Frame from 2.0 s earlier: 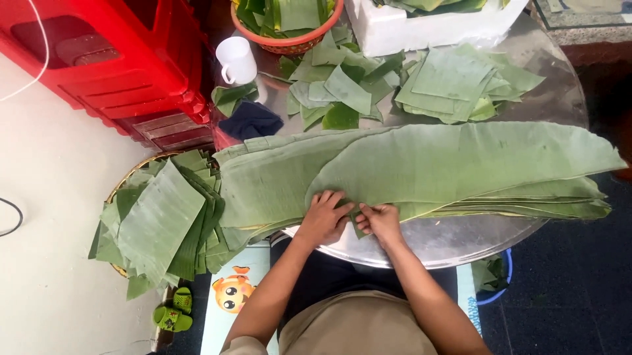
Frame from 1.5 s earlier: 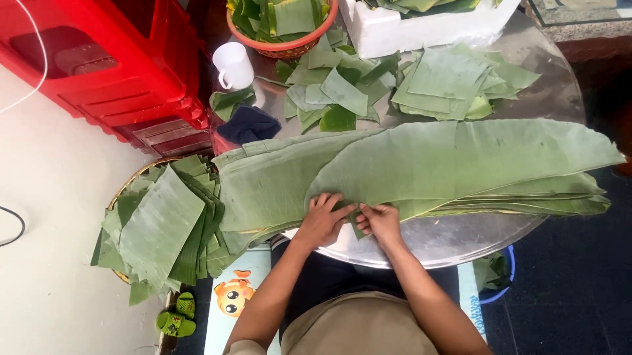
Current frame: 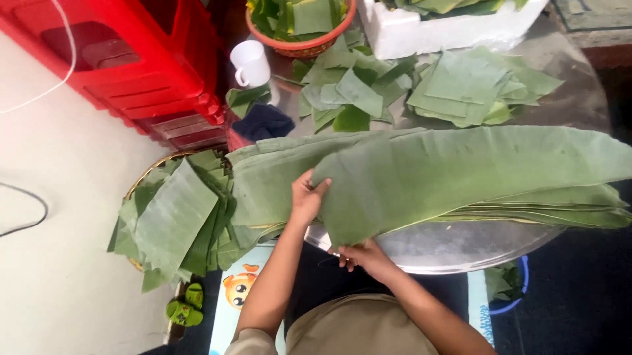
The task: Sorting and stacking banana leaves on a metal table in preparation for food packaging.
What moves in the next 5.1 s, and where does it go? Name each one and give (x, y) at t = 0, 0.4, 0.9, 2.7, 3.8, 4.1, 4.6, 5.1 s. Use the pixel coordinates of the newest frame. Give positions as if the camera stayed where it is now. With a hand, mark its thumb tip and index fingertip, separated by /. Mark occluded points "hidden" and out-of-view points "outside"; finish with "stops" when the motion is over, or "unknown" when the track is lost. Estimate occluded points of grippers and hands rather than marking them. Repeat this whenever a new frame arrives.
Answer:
long banana leaf, torn shorter: (474, 173) (488, 172) (488, 172) (488, 172) (488, 172) (491, 168) (481, 172) (458, 171)
rounded banana leaf end piece: (343, 168) (343, 168) (343, 168) (343, 168) (453, 112) (463, 77) stops
square banana leaf piece: hidden (346, 181) (339, 182) (170, 222) stops
left hand: (330, 181)/(328, 169) (308, 184)/(275, 162) (294, 185)/(283, 161) (311, 199)/(296, 178) (360, 229)/(357, 204) (371, 238)/(386, 215) (353, 211)/(367, 210) (356, 229)/(369, 214)
right hand: (339, 248)/(334, 242) (330, 244)/(326, 253) (340, 253)/(340, 266) (545, 319)/(548, 321) (468, 122)/(484, 143) (438, 188)/(434, 202) (431, 203)/(424, 212) (437, 198)/(436, 203)

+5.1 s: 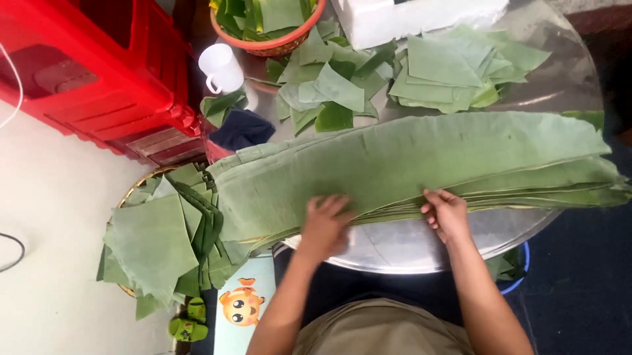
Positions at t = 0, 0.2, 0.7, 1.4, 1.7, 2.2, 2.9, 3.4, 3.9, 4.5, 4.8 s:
long banana leaf, torn shorter: (444, 160) (435, 161) (437, 158) (468, 142) (449, 145) (460, 149) (464, 158) (466, 154) (366, 165) (346, 166) (348, 163)
rectangular banana leaf piece: hidden hidden hidden (312, 190) (305, 200) (313, 186) (287, 185) (308, 186) (314, 250) (314, 250) hidden
left hand: (345, 233)/(356, 217) (383, 224)/(392, 196) (385, 223)/(394, 200) (369, 177)/(355, 158) (358, 197)/(365, 179) (357, 201)/(361, 181) (340, 186)/(335, 165) (341, 211)/(348, 194) (298, 181)/(295, 178) (272, 184)/(264, 168) (285, 182)/(274, 168)
right hand: (425, 191)/(425, 196) (421, 194)/(422, 198) (409, 196)/(409, 208) (436, 199)/(444, 187) (395, 205)/(398, 217) (357, 230)/(356, 213) (409, 227)/(409, 229) (438, 211)/(432, 218) (320, 272)/(317, 276) (440, 275)/(430, 271) unknown

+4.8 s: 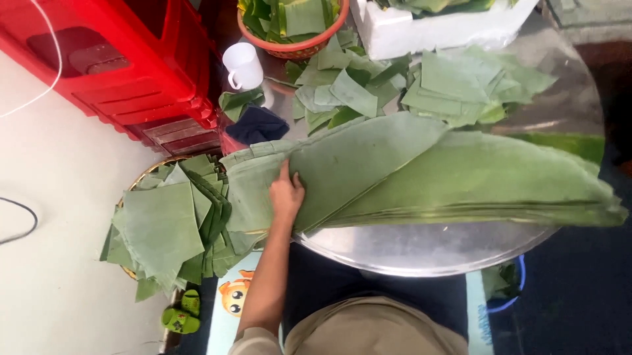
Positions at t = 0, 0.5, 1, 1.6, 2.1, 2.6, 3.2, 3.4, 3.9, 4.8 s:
long banana leaf, torn shorter: (357, 164) (357, 164) (356, 160) (358, 161) (354, 161) (358, 155) (347, 168) (328, 172) (323, 171) (318, 168)
small banana leaf tip piece: hidden hidden hidden hidden hidden hidden hidden (414, 150) (467, 206) (358, 194)
left hand: (295, 176)/(285, 161) (303, 180)/(281, 157) (377, 199)/(388, 180) (377, 201)/(382, 178) (377, 201)/(388, 175) (381, 199)/(390, 174) (379, 202)/(386, 177) (380, 202)/(384, 176) (371, 181)/(378, 167) (346, 187)/(341, 161)

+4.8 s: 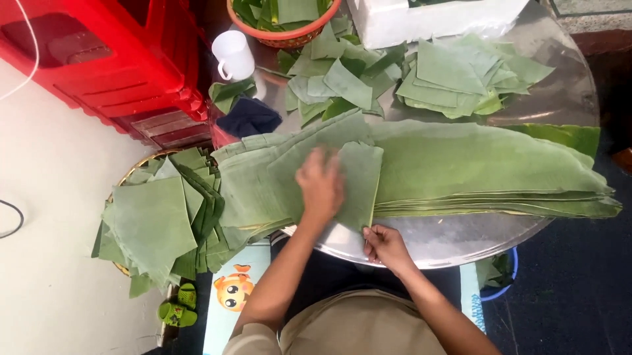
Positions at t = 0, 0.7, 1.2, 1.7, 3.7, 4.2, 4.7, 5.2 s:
small banana leaf tip piece: (355, 185) (347, 187) (344, 188) (344, 186) (348, 191) (315, 186) (126, 224) (362, 201)
left hand: (343, 178)/(337, 152) (378, 181)/(381, 164) (376, 181)/(380, 165) (374, 183)/(371, 163) (327, 168)/(327, 166) (275, 172)/(272, 184) (138, 225)/(141, 233) (322, 194)/(326, 185)
right hand: (365, 231)/(363, 240) (368, 235)/(375, 243) (441, 229)/(443, 231) (613, 326)/outside (497, 301)/(501, 299) (361, 213)/(365, 189) (378, 203)/(379, 197) (378, 224)/(378, 206)

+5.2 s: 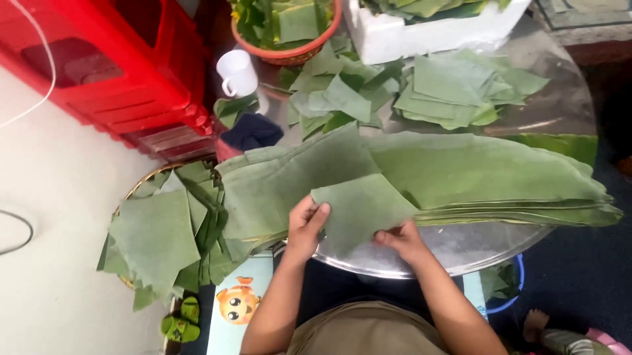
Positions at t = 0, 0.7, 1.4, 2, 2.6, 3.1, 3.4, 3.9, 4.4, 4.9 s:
long banana leaf, torn shorter: (326, 166) (329, 182) (197, 213) (157, 232) stops
rectangular banana leaf piece: hidden (341, 197) (205, 221) hidden hidden hidden hidden hidden hidden hidden
small banana leaf tip piece: (361, 210) (434, 96) stops
long banana leaf: (434, 172) (434, 172) (434, 172) (434, 172) (434, 172) (434, 172) (388, 177) (394, 173) (413, 177) (414, 176)
left hand: (322, 204)/(326, 195) (293, 201)/(275, 182) (134, 218)/(123, 215) (148, 270)/(131, 281) (298, 234)/(294, 218) (285, 231)/(284, 228) (286, 230)/(286, 231) (326, 219)/(337, 207) (352, 211)/(359, 204) (354, 238)/(376, 214)
right hand: (378, 233)/(379, 216) (443, 137)/(458, 132) (406, 191)/(409, 186) (405, 191)/(407, 187) (405, 191)/(407, 188) (386, 214)/(394, 201) (393, 207)/(397, 207) (459, 189)/(465, 189) (408, 210)/(386, 219) (394, 199)/(396, 210)

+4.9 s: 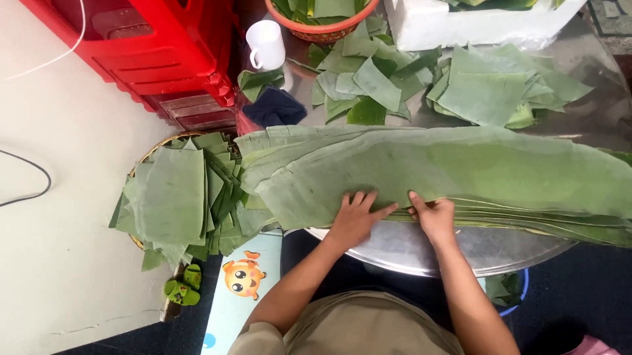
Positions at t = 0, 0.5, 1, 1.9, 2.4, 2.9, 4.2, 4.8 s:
long banana leaf: (439, 173) (455, 176) (481, 154) (437, 176) (437, 179) (474, 188) (506, 216) (503, 232)
tapered banana leaf end piece: hidden hidden (322, 178) (261, 178) stops
wide banana leaf piece: hidden hidden hidden hidden hidden (322, 180) (329, 176) (337, 176)
left hand: (366, 229)/(393, 207) (371, 225)/(396, 204) (369, 212)/(390, 193) (308, 190)/(301, 164) (375, 225)/(390, 206) (381, 174)/(370, 163) (388, 193)/(387, 189) (364, 212)/(375, 192)
right hand: (412, 194)/(413, 206) (434, 186)/(437, 195) (481, 195)/(477, 192) (410, 206)/(412, 213) (403, 206)/(405, 211) (406, 202)/(410, 204) (446, 255)/(456, 264) (463, 297)/(480, 290)

